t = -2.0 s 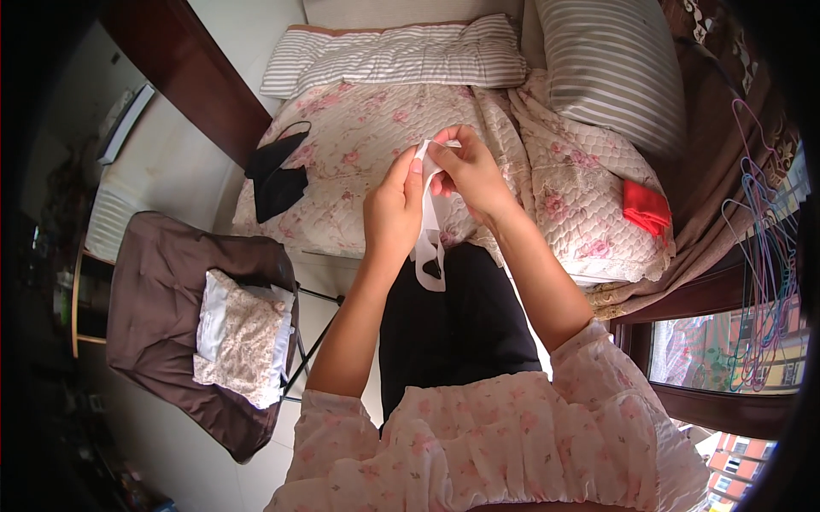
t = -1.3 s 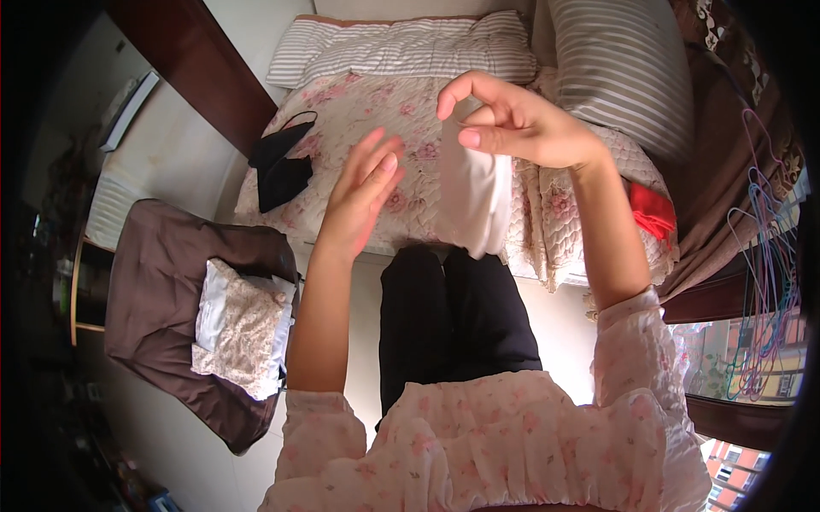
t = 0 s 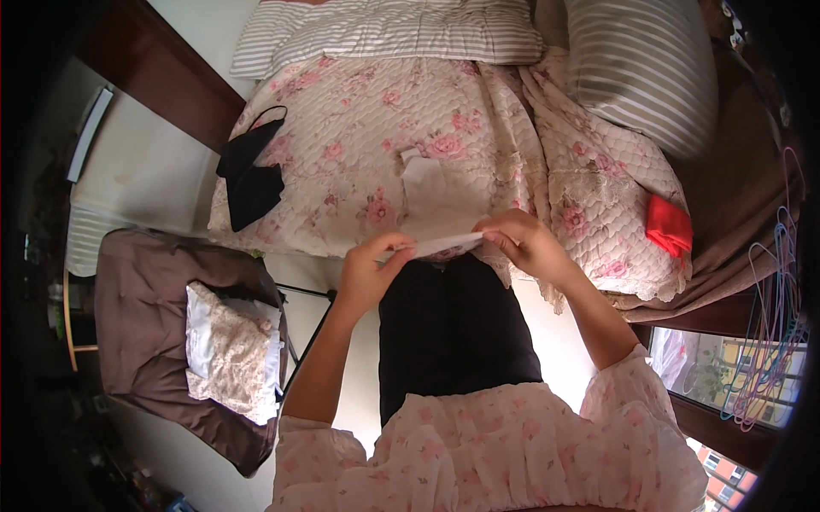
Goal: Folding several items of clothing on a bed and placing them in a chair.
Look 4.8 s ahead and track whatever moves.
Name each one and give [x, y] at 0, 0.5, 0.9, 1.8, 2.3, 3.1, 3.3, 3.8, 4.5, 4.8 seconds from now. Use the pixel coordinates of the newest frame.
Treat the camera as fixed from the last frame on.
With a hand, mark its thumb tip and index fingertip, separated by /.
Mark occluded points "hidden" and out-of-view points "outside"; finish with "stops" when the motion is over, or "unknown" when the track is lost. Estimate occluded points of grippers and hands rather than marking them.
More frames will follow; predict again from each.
white underwear: [441, 209] [411, 129] [420, 78] [433, 188] [435, 171] [165, 386] [222, 345] stops
black bra: [250, 177] [250, 177] [250, 177] [250, 177] [250, 177] [250, 177] [250, 177] [250, 177] [398, 298] [428, 312]
left hand: [411, 252]/[407, 243] [338, 84]/[328, 57] [361, 76]/[353, 51] [391, 159]/[380, 140] [443, 210]/[453, 176] [193, 391]/[172, 388] [256, 352]/[239, 334] [274, 225]/[251, 194] [453, 363]/[481, 343] [457, 390]/[471, 373]
right hand: [489, 239]/[485, 229] [482, 56]/[473, 48] [485, 49]/[471, 41] [458, 143]/[455, 134] [487, 191]/[482, 177] [495, 182]/[486, 171] [495, 182]/[486, 172] [495, 190]/[485, 183] [447, 285]/[416, 281] [472, 279]/[449, 274]

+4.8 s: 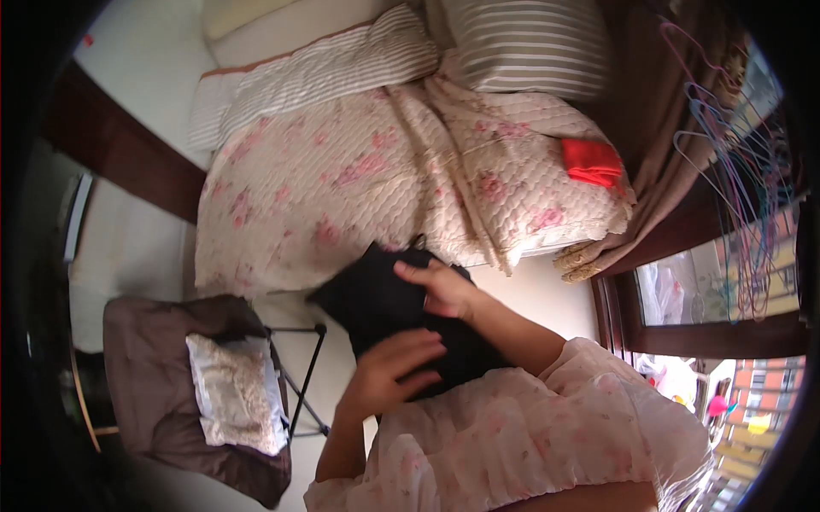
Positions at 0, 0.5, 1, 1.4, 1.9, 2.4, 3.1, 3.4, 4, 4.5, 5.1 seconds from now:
black bra: [378, 301] [358, 267] [203, 396] [234, 409] [228, 397] [228, 397] [228, 397] [228, 397] [228, 397] hidden hidden
folded red cloth: [591, 161] [591, 161] [591, 161] [591, 161] [586, 160] [370, 162] [260, 344] [163, 324] outside outside hidden
left hand: [420, 363]/[424, 342] [346, 320]/[363, 287] [191, 411]/[192, 400] [230, 428]/[227, 434] [226, 322]/[213, 311] [375, 302]/[376, 293] [409, 375]/[394, 367] [390, 437]/[381, 430] outside unknown
right hand: [403, 260]/[387, 264] [361, 199]/[360, 204] [342, 244]/[330, 238] [465, 215]/[459, 203] [593, 173]/[589, 145] [377, 155]/[373, 158] [256, 345]/[269, 349] [159, 324]/[175, 329] outside unknown

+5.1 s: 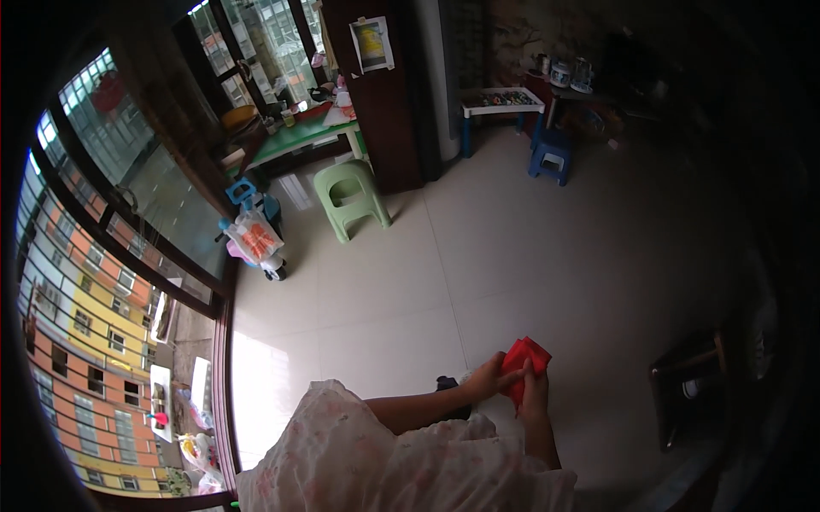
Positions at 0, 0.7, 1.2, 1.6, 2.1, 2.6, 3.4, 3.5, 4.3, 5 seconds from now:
folded red cloth: [524, 366] [577, 245] [472, 227] [359, 222] [290, 203] [254, 177] [264, 129] [266, 128] stops
left hand: [521, 373]/[510, 362] [571, 249]/[564, 256] [460, 233]/[459, 240] [358, 233]/[358, 236] [286, 212]/[291, 217] [254, 184]/[257, 189] [250, 146]/[256, 149] [247, 145]/[253, 151] [233, 134]/[240, 136] [232, 125]/[239, 130]
right hand: [533, 360]/[527, 353] [576, 244]/[571, 247] [471, 233]/[466, 233] [363, 226]/[362, 226] [295, 207]/[296, 206] [258, 180]/[260, 180] [268, 133]/[271, 135] [270, 132]/[272, 134] [271, 132]/[273, 134] [277, 133]/[279, 135]

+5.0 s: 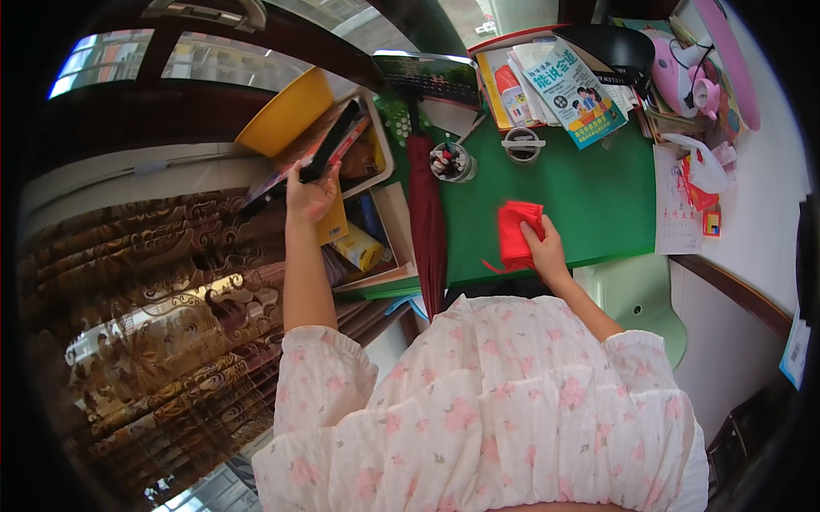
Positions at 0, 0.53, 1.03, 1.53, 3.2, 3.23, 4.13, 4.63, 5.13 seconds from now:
folded red cloth: [519, 234] [511, 229] [492, 235] [523, 269] [678, 446] [678, 446] [755, 434] hidden hidden
yellow-brown envelope: [332, 220] [324, 215] [301, 205] [308, 218] hidden hidden hidden hidden hidden
left hand: [298, 161]/[329, 160] [326, 228]/[329, 226] [273, 210]/[293, 204] [308, 228]/[319, 221] [684, 449]/[678, 444] [686, 449]/[682, 442] [755, 437]/[754, 431] unknown
right hand: [524, 223]/[524, 222] [509, 218]/[509, 214] [490, 223]/[491, 219] [528, 259]/[530, 251] [676, 451]/[677, 445] [679, 450]/[680, 445] [756, 438]/[756, 434] unknown

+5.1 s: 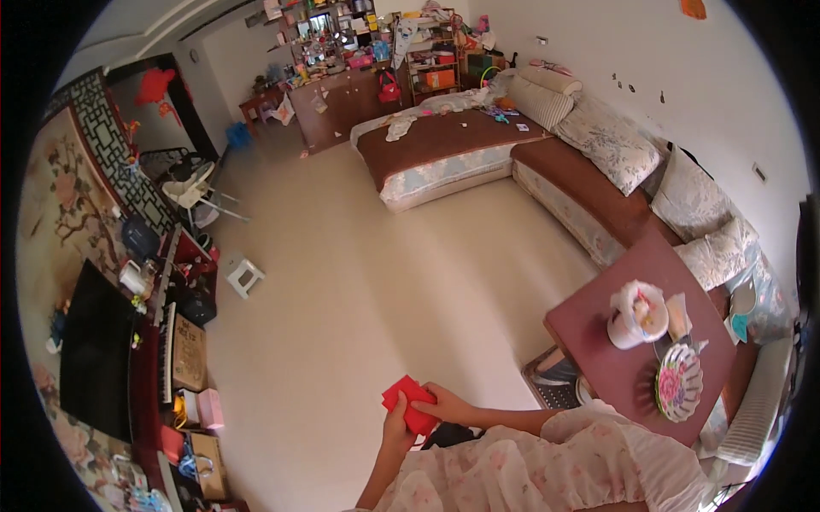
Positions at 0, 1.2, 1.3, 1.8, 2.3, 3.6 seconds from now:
folded red cloth: [410, 403] [314, 170] [316, 161] [308, 134] [318, 111] [367, 73]
left hand: [399, 392]/[414, 386] [311, 168]/[313, 172] [313, 160]/[316, 163] [304, 132]/[306, 136] [315, 110]/[317, 113] [362, 71]/[364, 70]
right hand: [415, 403]/[416, 393] [315, 163]/[318, 167] [317, 153]/[319, 159] [309, 129]/[311, 132] [319, 108]/[322, 110] [368, 74]/[370, 73]

